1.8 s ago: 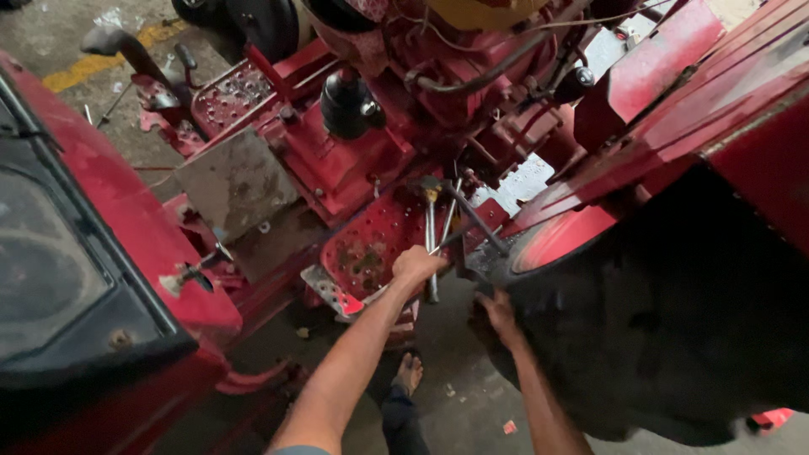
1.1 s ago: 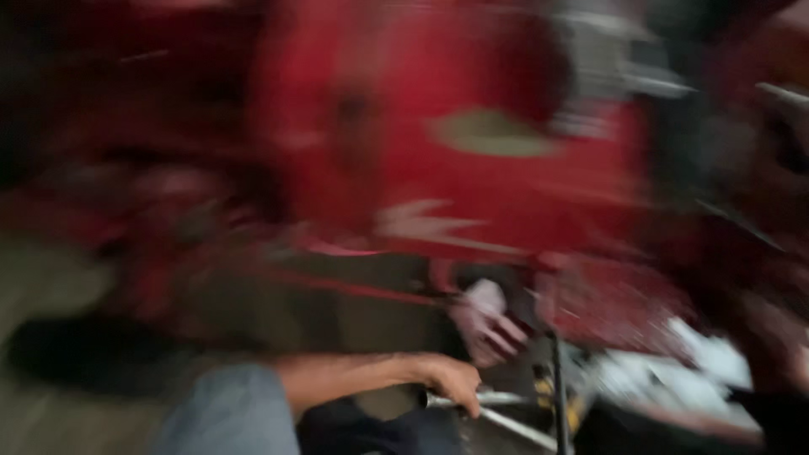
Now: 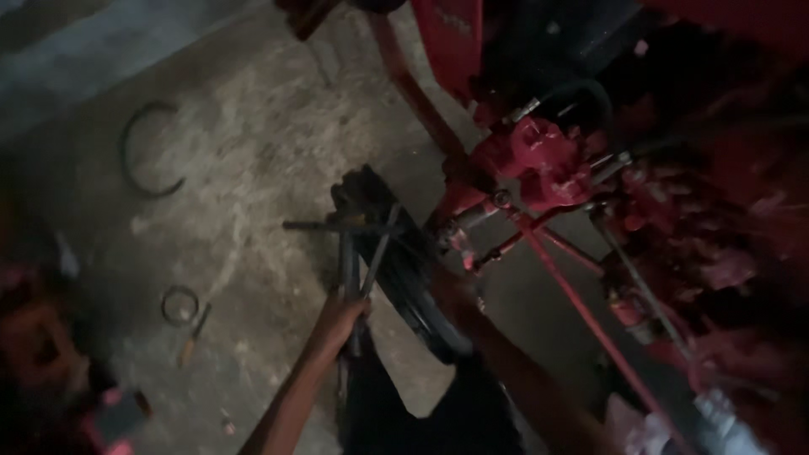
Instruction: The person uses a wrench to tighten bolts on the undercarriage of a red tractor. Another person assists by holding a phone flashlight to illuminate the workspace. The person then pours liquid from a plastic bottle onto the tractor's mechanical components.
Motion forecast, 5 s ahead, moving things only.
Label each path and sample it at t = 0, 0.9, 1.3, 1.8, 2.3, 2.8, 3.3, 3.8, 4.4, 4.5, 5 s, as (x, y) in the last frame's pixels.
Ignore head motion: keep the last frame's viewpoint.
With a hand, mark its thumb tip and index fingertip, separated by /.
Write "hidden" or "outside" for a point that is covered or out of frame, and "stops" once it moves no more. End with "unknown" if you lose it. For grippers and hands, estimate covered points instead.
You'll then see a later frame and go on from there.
T-handle socket wrench: (346, 253) (329, 202) (368, 214) (356, 192) (331, 165) (329, 164) (357, 188) (330, 156) (396, 207) (405, 205) (404, 199)
steel hammer with yellow collar: (350, 224) (364, 181) (401, 194) (391, 157) (369, 142) (365, 144) (396, 155) (418, 231) (406, 225) (410, 223) (411, 213)
shiny steel rod: (380, 250) (355, 215) (414, 217) (466, 178) (482, 156) (479, 158) (476, 160) stops
left hand: (368, 299)/(366, 310) (303, 236)/(305, 239) (348, 254)/(338, 258) (352, 228)/(352, 231) (326, 194)/(330, 195) (322, 195)/(328, 195) (329, 227)/(331, 229) (330, 177)/(324, 198) (385, 212)/(389, 209) (389, 213)/(395, 206) (382, 201)/(389, 193)
right hand: (428, 289)/(429, 280) (392, 249)/(415, 234) (381, 227)/(377, 225) (455, 181)/(472, 172) (468, 147)/(480, 147) (467, 150)/(475, 155) (369, 170)/(350, 168) (396, 251)/(410, 259) (414, 258)/(421, 241) (411, 255)/(421, 241) (406, 240)/(433, 223)

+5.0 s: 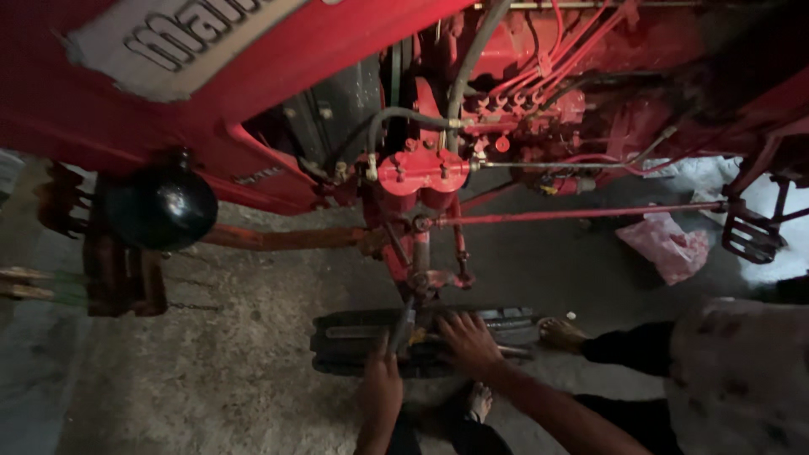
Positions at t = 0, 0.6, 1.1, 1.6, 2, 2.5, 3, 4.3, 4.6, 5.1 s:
T-handle socket wrench: (401, 332) (499, 256) (523, 142) (500, 126) (455, 80) (434, 83) (430, 84) (406, 104) (395, 94) (393, 81)
left hand: (391, 356)/(386, 343) (428, 226)/(428, 184) (401, 76)/(396, 54) (393, 58)/(390, 38) (386, 54)/(388, 45) (379, 43)/(375, 45) (382, 75)/(385, 65) (391, 116)/(402, 104) (418, 127)/(423, 118) (390, 118)/(389, 103)
right hand: (443, 355)/(442, 319) (510, 281)/(493, 270) (541, 173)/(531, 164) (513, 151)/(503, 145) (463, 97)/(456, 94) (440, 103)/(435, 96) (432, 106)/(429, 97) (394, 128)/(387, 127) (382, 146)/(380, 142) (382, 144)/(380, 135)

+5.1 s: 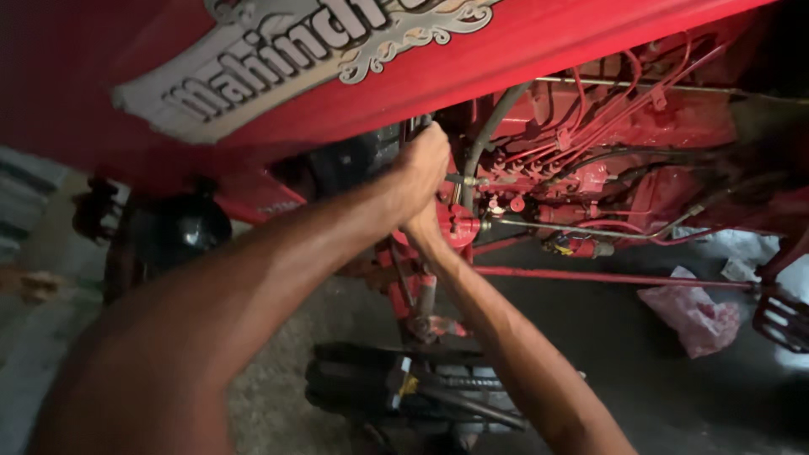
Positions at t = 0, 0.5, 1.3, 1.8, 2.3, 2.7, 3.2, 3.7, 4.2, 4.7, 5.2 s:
T-handle socket wrench: (415, 139) (411, 150) (411, 151) (413, 172) (416, 172) (420, 171) (423, 175) (418, 172) (422, 171) (429, 182) (416, 200)
left hand: (405, 178)/(406, 162) (415, 194)/(413, 189) (415, 200)/(411, 198) (417, 227)/(413, 217) (406, 213)/(406, 205) (413, 228)/(412, 216) (426, 221)/(420, 219) (422, 222)/(418, 220) (419, 217)/(418, 211) (434, 236)/(447, 208) (394, 241)/(393, 231)
right hand: (397, 194)/(397, 185) (395, 200)/(397, 187) (392, 205)/(394, 188) (399, 236)/(401, 216) (400, 242)/(394, 227) (396, 243)/(388, 232) (393, 244)/(384, 235) (395, 242)/(388, 233) (398, 241)/(393, 233) (418, 206)/(416, 199) (424, 210)/(422, 204)

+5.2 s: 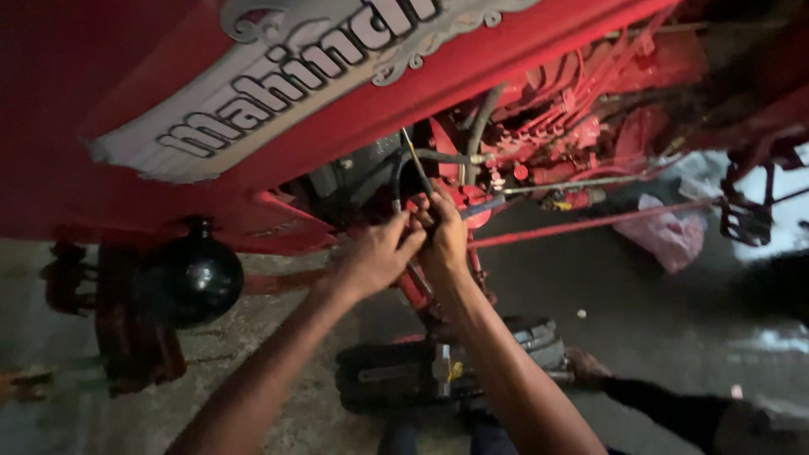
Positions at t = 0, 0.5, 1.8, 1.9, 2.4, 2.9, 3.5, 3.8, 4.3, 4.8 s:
T-handle socket wrench: (427, 187) (429, 183) (395, 211) (399, 220) (409, 252) (412, 248) (410, 255) (408, 250) (407, 260) (418, 203)
left hand: (420, 234)/(412, 222) (423, 222)/(415, 207) (400, 242)/(390, 240) (408, 246)/(397, 253) (421, 282)/(410, 283) (429, 279)/(421, 280) (412, 269)/(414, 251) (421, 257)/(420, 246) (423, 271)/(417, 268) (447, 224)/(443, 212)
right hand: (435, 194)/(431, 189) (437, 188)/(433, 192) (463, 177)/(448, 182) (471, 188)/(455, 190) (477, 225)/(461, 231) (470, 221)/(457, 227) (481, 226)/(465, 230) (472, 223)/(458, 227) (473, 235)/(456, 241) (452, 158)/(441, 171)

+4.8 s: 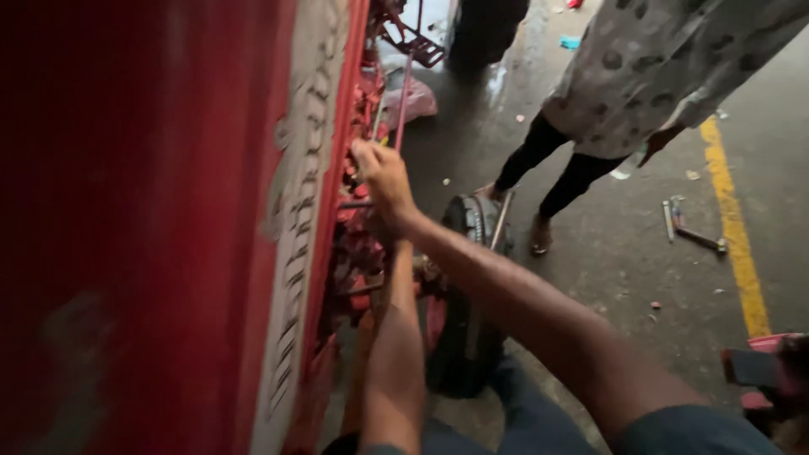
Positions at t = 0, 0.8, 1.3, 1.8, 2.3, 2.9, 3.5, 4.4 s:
T-handle socket wrench: (359, 205) (321, 207) (328, 201) (335, 208) (347, 187) (318, 153) (315, 176) hidden
left hand: (383, 197)/(370, 194) (349, 195)/(333, 173) (351, 173)/(344, 177) (370, 219)/(352, 214) (353, 178)/(353, 154) (338, 169)/(318, 176) (357, 169)/(361, 141) (354, 156)/(319, 104)
right hand: (354, 144)/(355, 163) (335, 253)/(318, 248) (366, 173)/(358, 199) (348, 175)/(345, 177) (369, 156)/(351, 136) (292, 15)/(315, 53) (362, 234)/(342, 233) (340, 147)/(303, 141)

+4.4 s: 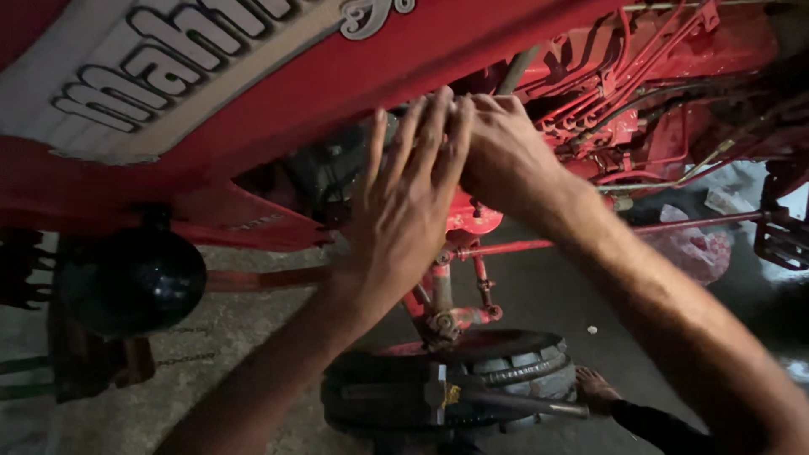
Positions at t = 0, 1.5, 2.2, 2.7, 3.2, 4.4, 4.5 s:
T-handle socket wrench: hidden (443, 155) (441, 165) (459, 186) (468, 208) (542, 186) (534, 176)
left hand: (438, 172)/(460, 104) (409, 191)/(430, 190) (452, 158)/(462, 171) (457, 154)/(469, 166) (464, 178)/(469, 192) (451, 94)/(439, 99) (429, 82)/(430, 92)
right hand: (469, 164)/(450, 126) (461, 235)/(440, 196) (463, 224)/(450, 202) (460, 211)/(461, 176) (476, 245)/(470, 230) (570, 226)/(556, 206) (557, 212)/(545, 193)

